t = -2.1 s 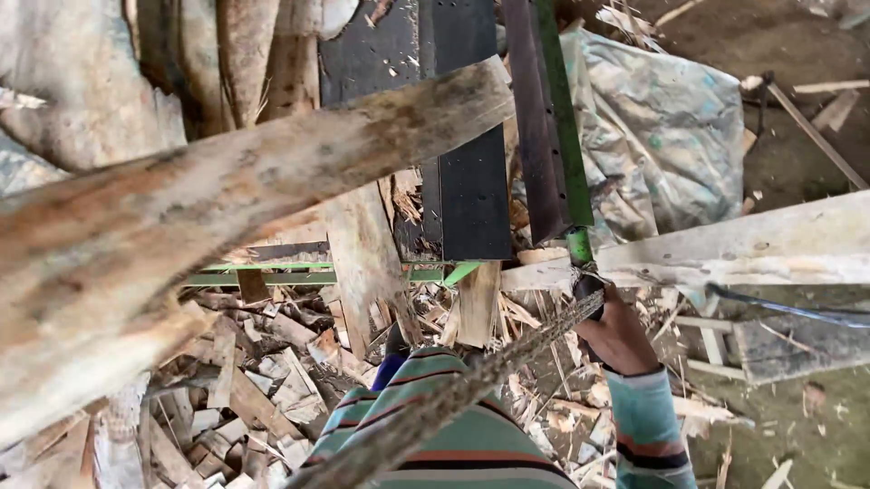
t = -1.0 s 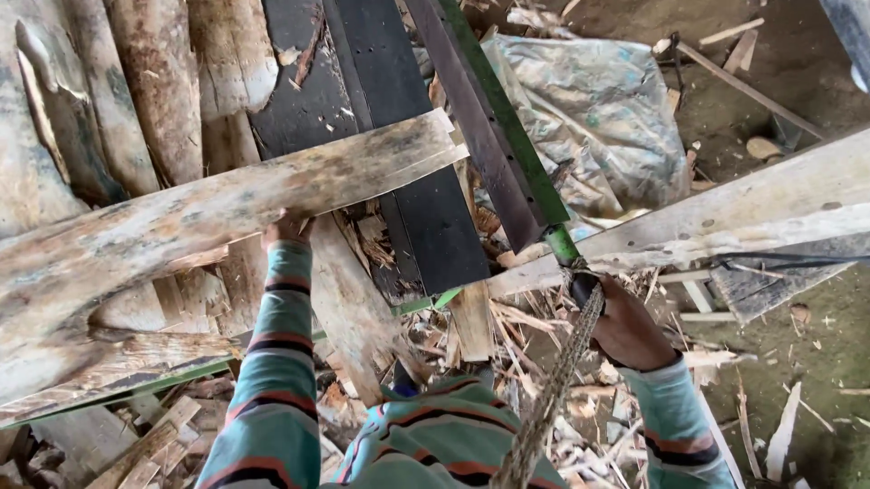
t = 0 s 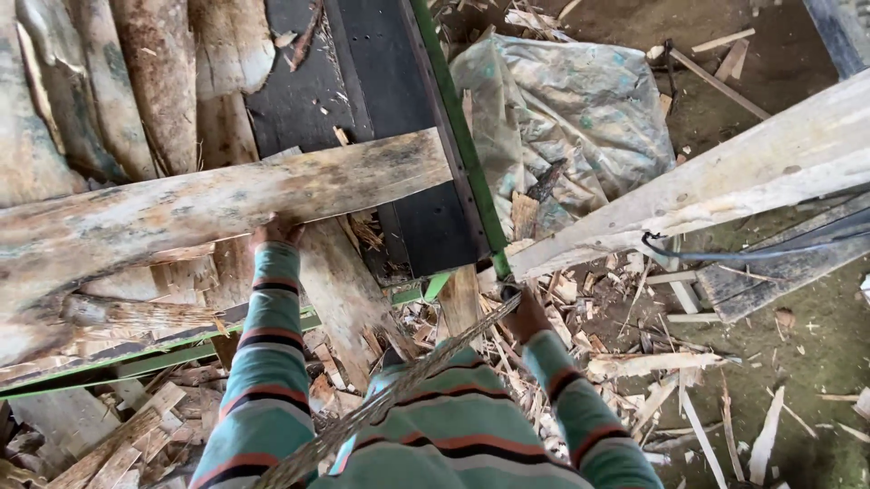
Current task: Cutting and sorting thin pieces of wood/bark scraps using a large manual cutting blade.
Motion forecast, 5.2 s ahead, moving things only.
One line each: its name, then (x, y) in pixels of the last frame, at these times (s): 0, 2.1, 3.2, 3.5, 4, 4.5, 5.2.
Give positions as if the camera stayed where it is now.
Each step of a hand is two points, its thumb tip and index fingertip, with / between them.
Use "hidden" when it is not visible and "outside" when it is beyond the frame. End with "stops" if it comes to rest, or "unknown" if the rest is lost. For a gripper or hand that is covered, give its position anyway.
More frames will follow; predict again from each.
long wood veneer sheet: (197, 211) (80, 196) (336, 185) (363, 169) (377, 172) (370, 167) (369, 162)
green cutting blade lever with black handle: (455, 129) (431, 79) (431, 79) (431, 79) (439, 93) (430, 87) (435, 111)
left hand: (270, 211)/(278, 210) (331, 258)/(310, 248) (427, 343)/(403, 319) (432, 347)/(408, 324) (430, 349)/(407, 318) (420, 332)/(395, 309) (403, 325)/(394, 305)
right hand: (505, 306)/(512, 287) (494, 372)/(486, 356) (470, 351)/(463, 329) (467, 344)/(464, 319) (558, 284)/(536, 268) (528, 287)/(530, 265) (524, 287)/(528, 259)

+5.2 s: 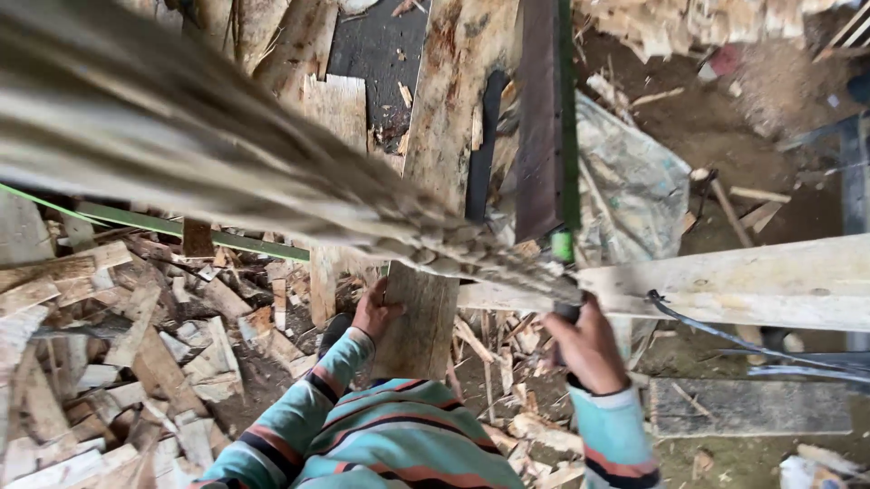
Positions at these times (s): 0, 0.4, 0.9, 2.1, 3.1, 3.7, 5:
long wood veneer sheet: (442, 143) (452, 151) (446, 133) (407, 144) (420, 162) (340, 117) hidden
green cutting blade lever with black handle: (548, 122) (526, 133) (561, 116) (533, 97) stops
left hand: (396, 302)/(395, 281) (405, 308)/(399, 277) (402, 283)/(394, 258) (334, 340)/(340, 308) (380, 300)/(376, 285) (354, 333)/(346, 299) (185, 297)/(193, 272)
right hand: (545, 315)/(558, 293) (490, 324)/(504, 309) (547, 291)/(549, 285) (452, 150)/(455, 147) (438, 317)/(442, 300) (397, 326)/(409, 284) unknown

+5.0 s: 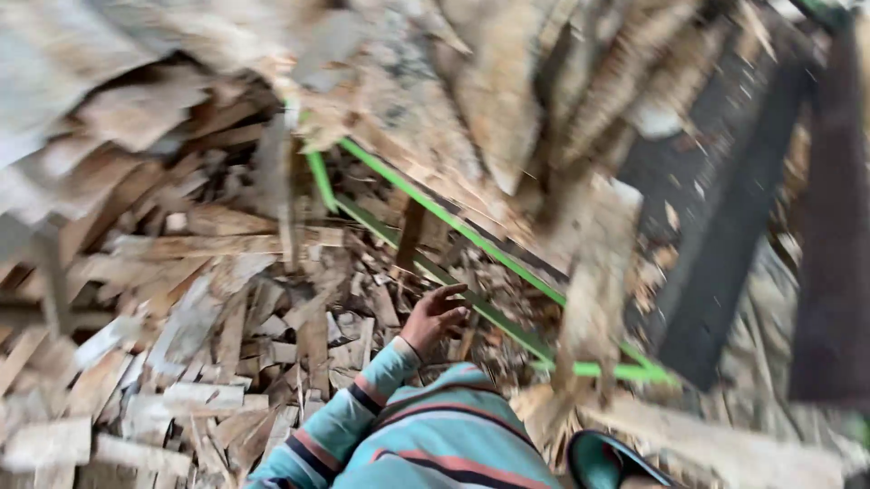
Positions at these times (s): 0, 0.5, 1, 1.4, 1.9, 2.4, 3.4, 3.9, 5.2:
green cutting blade lever with black handle: (836, 231) (836, 231) (836, 231) (836, 231) (836, 231) (855, 323) (771, 301) (818, 311) (810, 313)
short wood veneer strip: (598, 278) (598, 278) (576, 270) (578, 273) (586, 325) (643, 294) (596, 257) (617, 280) (662, 275)
left hand: (462, 310)/(465, 289) (515, 346)/(512, 333) (540, 328)/(541, 309) (563, 396)/(567, 377) (552, 308)/(551, 307) (564, 263)/(568, 263) (589, 286)/(587, 273) (591, 284)/(583, 245) (622, 316)/(614, 299)

